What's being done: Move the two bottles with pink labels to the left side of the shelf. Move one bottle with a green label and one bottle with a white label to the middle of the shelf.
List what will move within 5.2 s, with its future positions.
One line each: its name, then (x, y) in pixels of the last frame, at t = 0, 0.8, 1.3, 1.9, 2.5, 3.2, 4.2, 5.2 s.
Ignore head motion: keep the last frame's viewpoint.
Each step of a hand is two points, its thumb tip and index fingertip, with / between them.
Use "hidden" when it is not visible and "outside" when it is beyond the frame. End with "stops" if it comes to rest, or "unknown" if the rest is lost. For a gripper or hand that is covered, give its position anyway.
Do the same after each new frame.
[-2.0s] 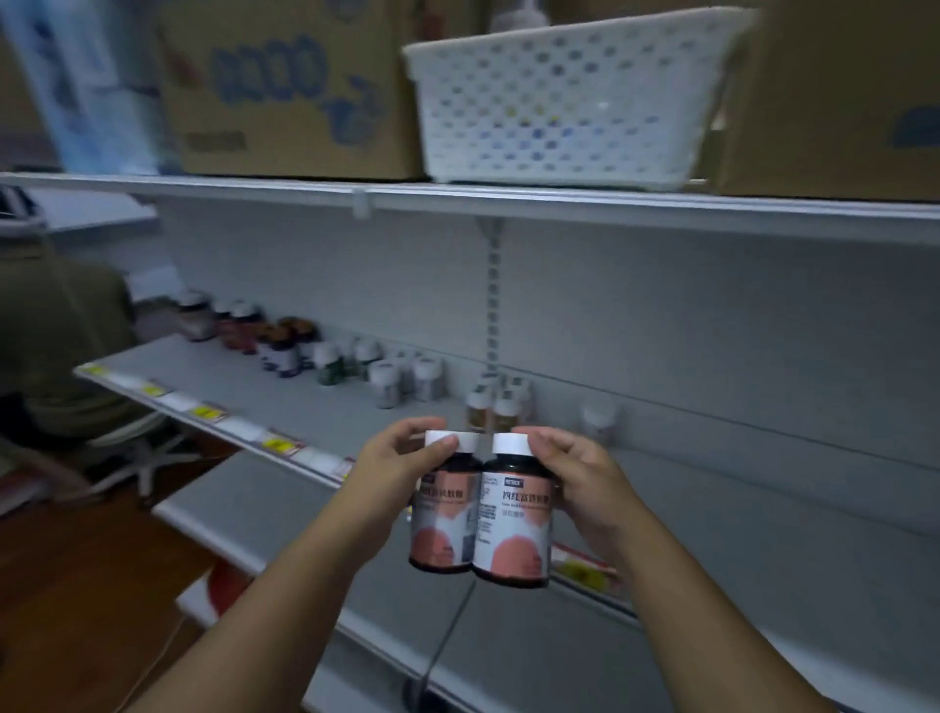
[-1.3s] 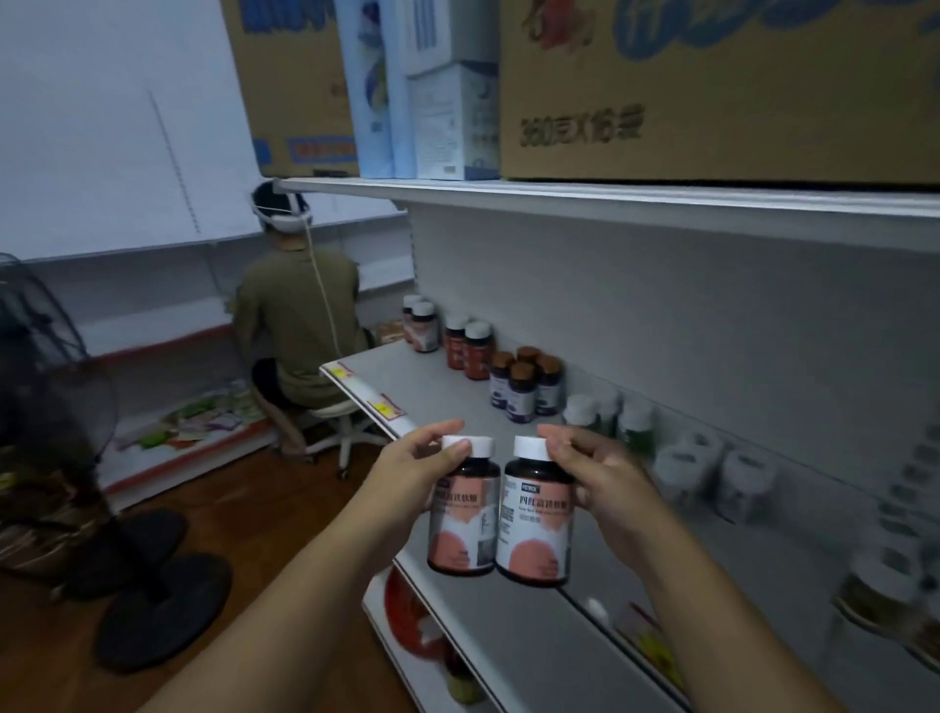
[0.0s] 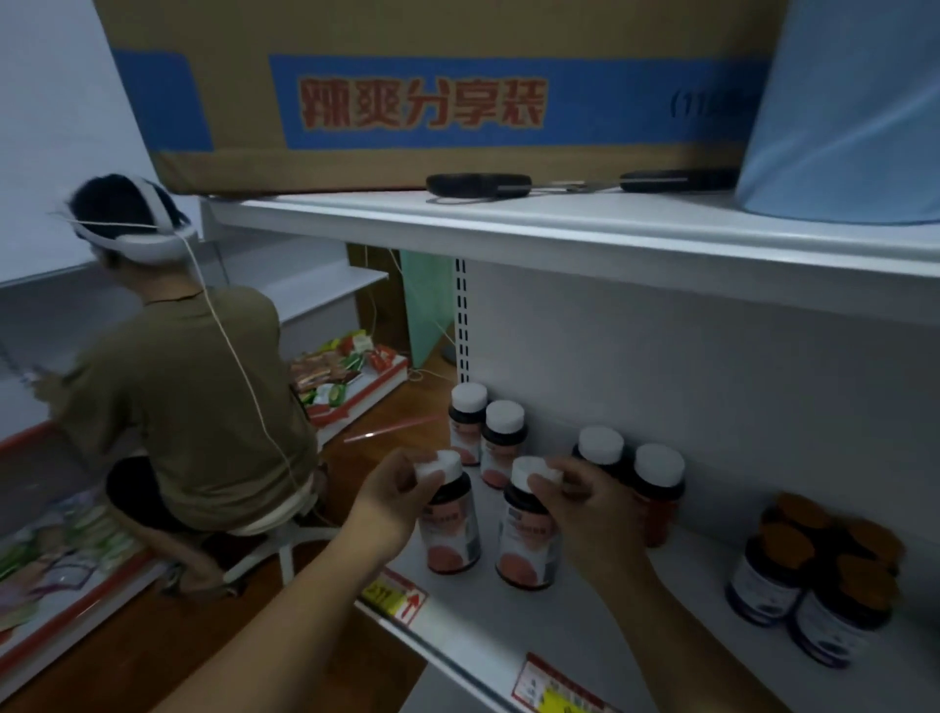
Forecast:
dark bottle with pink label: (446, 513) (442, 446) stops
dark bottle with pink label: (529, 523) (488, 467) (483, 460) stops
left hand: (440, 468)/(440, 463) (445, 452)/(444, 416) (532, 486)/(584, 441) unknown
right hand: (533, 476)/(541, 462) (474, 480)/(497, 430) (558, 583)/(582, 516) unknown

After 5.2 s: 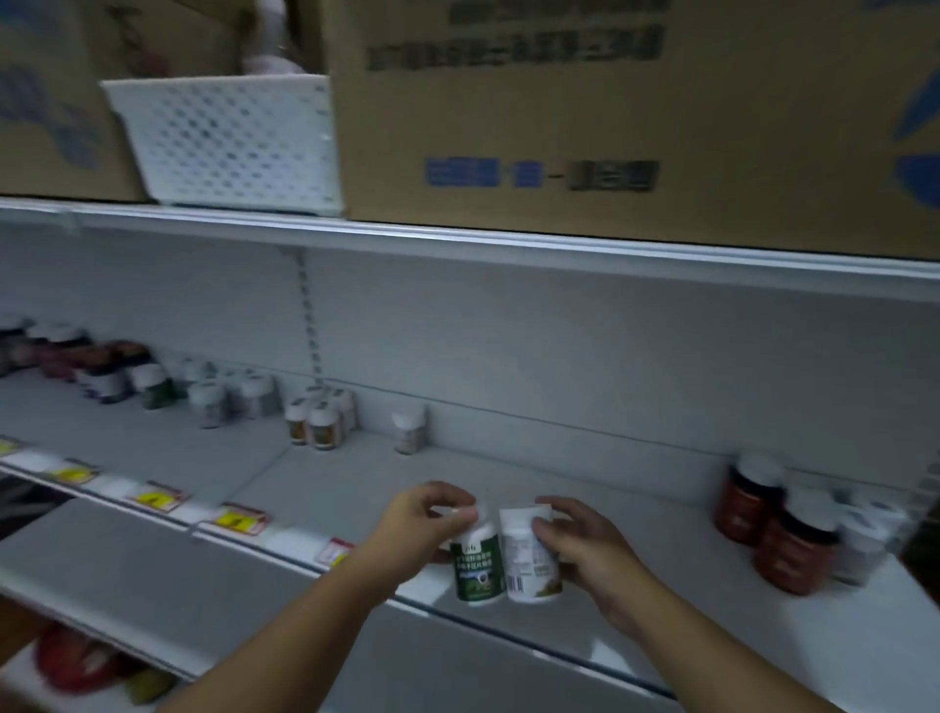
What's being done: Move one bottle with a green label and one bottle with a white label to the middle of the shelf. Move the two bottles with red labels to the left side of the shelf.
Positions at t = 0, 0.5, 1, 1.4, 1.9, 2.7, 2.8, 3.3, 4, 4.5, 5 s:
white bottle with green label: (476, 556) (355, 500) (321, 452) (240, 426) (135, 412) (169, 392) stops
white bottle with white and brown label: (530, 554) (436, 462) (440, 434) stops
left hand: (474, 513)/(474, 510) (345, 463)/(345, 460) (316, 424)/(313, 421) (232, 394)/(235, 389) (126, 383)/(125, 380) (171, 370)/(194, 351) (187, 361)/(221, 345) (385, 435)/(403, 406) (694, 587)/(718, 541) (746, 490)/(778, 457) (773, 484)/(757, 468)
right hand: (531, 524)/(532, 503) (430, 458)/(446, 441) (438, 429)/(455, 424) (240, 422)/(250, 410) (119, 412)/(135, 408) (132, 432)/(157, 405) (159, 434)/(181, 405) (362, 503)/(388, 446) (746, 674)/(794, 611) (818, 537)/(842, 483) (800, 517)/(804, 505)

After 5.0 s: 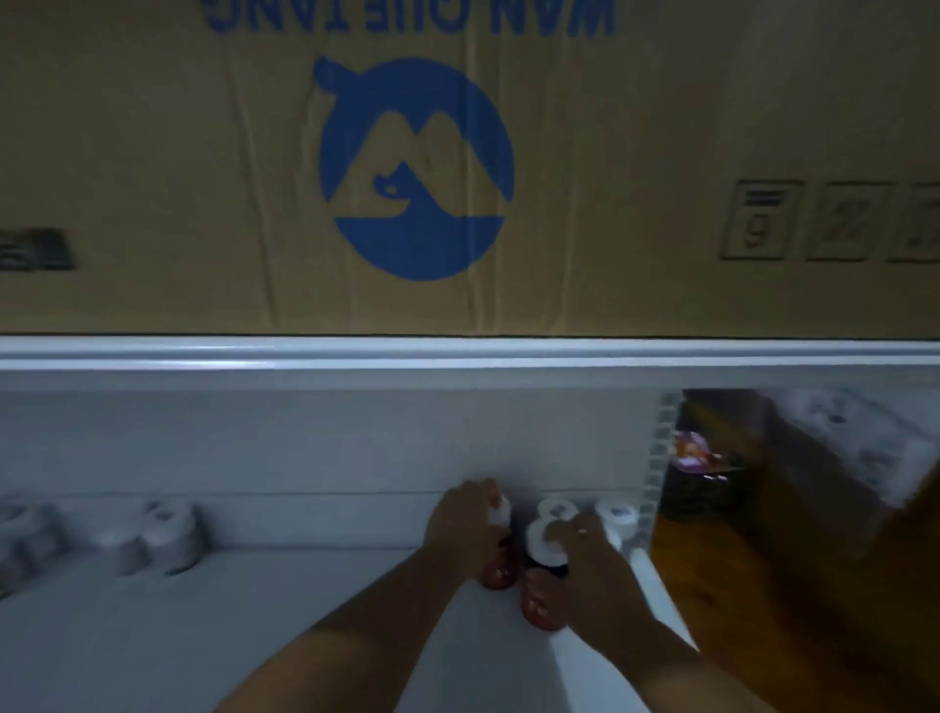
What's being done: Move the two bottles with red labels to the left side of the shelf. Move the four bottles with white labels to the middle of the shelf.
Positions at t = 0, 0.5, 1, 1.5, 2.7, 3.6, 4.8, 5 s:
dark bottle with red Fe label: (498, 544) outside outside outside outside outside hidden hidden
dark bottle with red Fe label: (546, 575) (408, 618) outside outside outside outside hidden hidden
left hand: (515, 523)/(505, 506) (216, 662)/(220, 621) outside outside outside outside outside outside
right hand: (527, 561)/(535, 543) (320, 642)/(348, 602) outside outside outside outside outside outside

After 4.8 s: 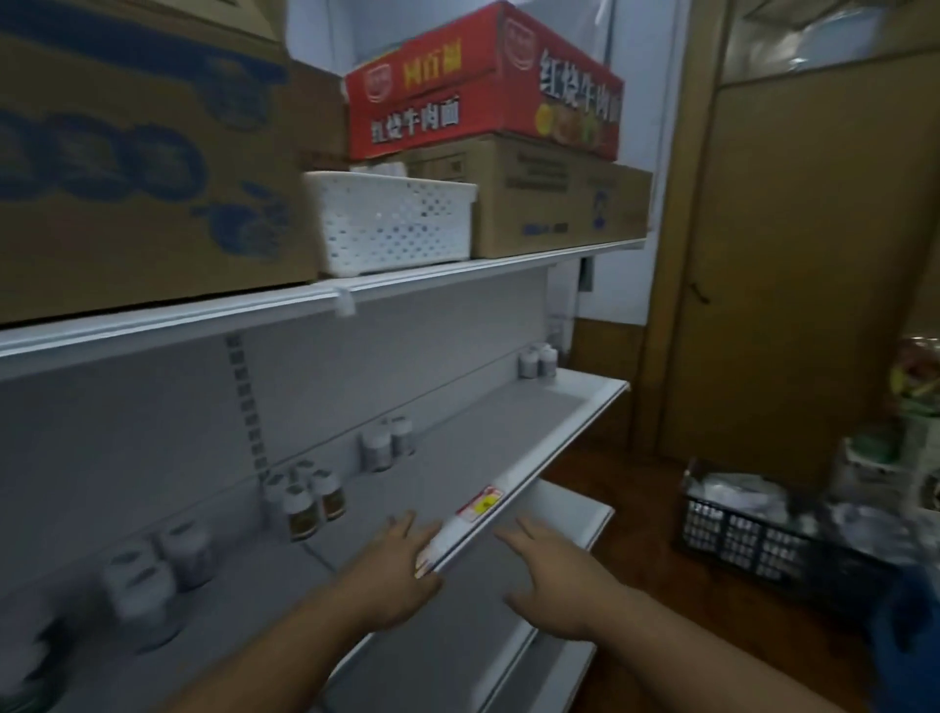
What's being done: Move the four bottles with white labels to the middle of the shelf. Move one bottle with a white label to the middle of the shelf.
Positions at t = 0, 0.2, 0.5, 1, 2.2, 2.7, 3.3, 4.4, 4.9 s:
white bottle with white label: (529, 363) (529, 363) (529, 363) (529, 363) (538, 381) (447, 443) (398, 458) hidden (402, 454)
white bottle with white label: (548, 365) (548, 365) (548, 365) (548, 365) (551, 369) (470, 431) (419, 444) hidden (421, 440)
left hand: (445, 559)/(439, 506) (500, 498)/(495, 458) (544, 424)/(536, 405) (539, 380)/(534, 370) (541, 371)/(530, 368) (449, 426)/(435, 424) (408, 452)/(393, 443) (540, 377)/(530, 369) (528, 361)/(527, 356)
right hand: (496, 584)/(486, 508) (556, 515)/(545, 459) (590, 429)/(583, 393) (585, 379)/(577, 361) (551, 371)/(553, 358) (472, 429)/(470, 417) (425, 435)/(414, 427) (557, 358)/(550, 341) (534, 359)/(528, 352)

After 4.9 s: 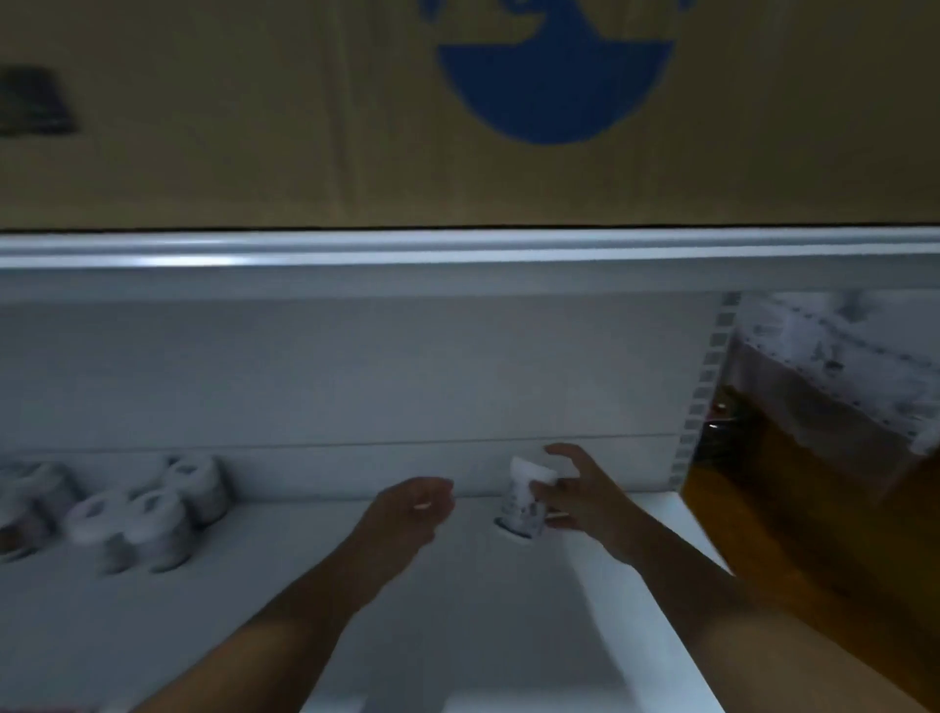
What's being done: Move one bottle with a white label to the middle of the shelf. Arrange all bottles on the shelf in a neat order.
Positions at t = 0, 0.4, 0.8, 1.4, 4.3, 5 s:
white bottle with white and blue label: (524, 498) (208, 583) outside outside hidden hidden
left hand: (448, 498)/(453, 487) (157, 538)/(178, 524) outside outside outside outside
right hand: (522, 492)/(527, 466) (210, 536)/(197, 535) outside outside outside outside

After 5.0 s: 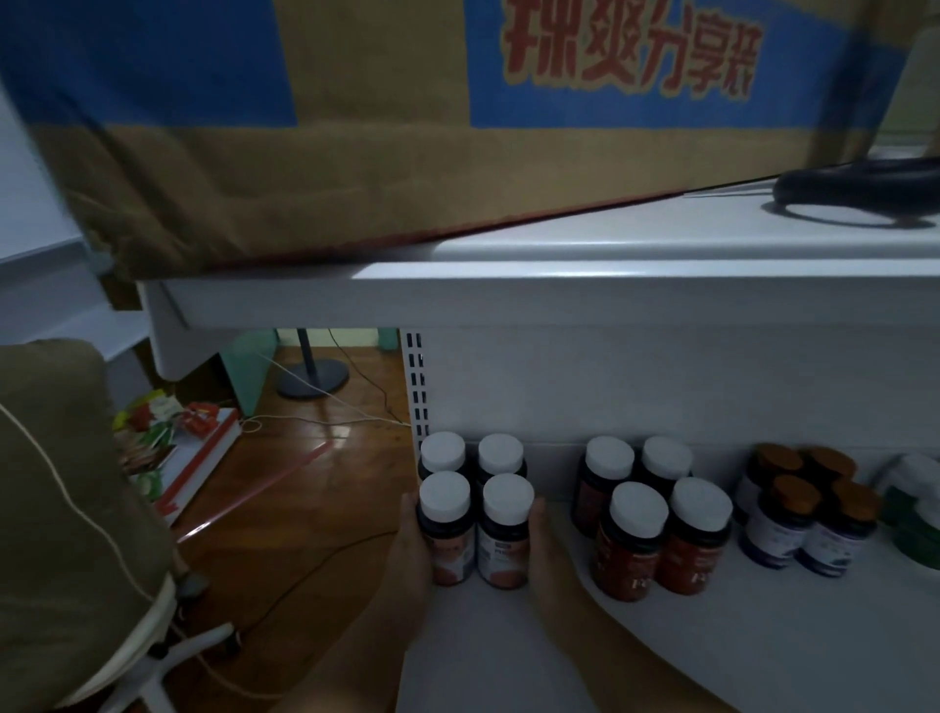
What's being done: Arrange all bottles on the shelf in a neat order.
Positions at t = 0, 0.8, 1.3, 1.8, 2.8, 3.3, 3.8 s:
dark bottle with red Fe label: (630, 541) (630, 541) (630, 541) (630, 541) (615, 528) stops
dark bottle with red Fe label: (693, 535) (693, 535) (693, 535) (693, 535) (679, 533) (667, 534) (665, 534)
left hand: (416, 492)/(442, 495) (384, 486)/(429, 476) (462, 493)/(444, 459) (460, 570)/(445, 525) (654, 572)/(609, 498) (575, 490)/(615, 492) (574, 489)/(590, 489)
right hand: (531, 502)/(504, 492) (555, 516)/(530, 504) (609, 588)/(602, 548) (495, 573)/(511, 519) (679, 565)/(695, 519) (703, 499)/(664, 495) (711, 498)/(675, 488)

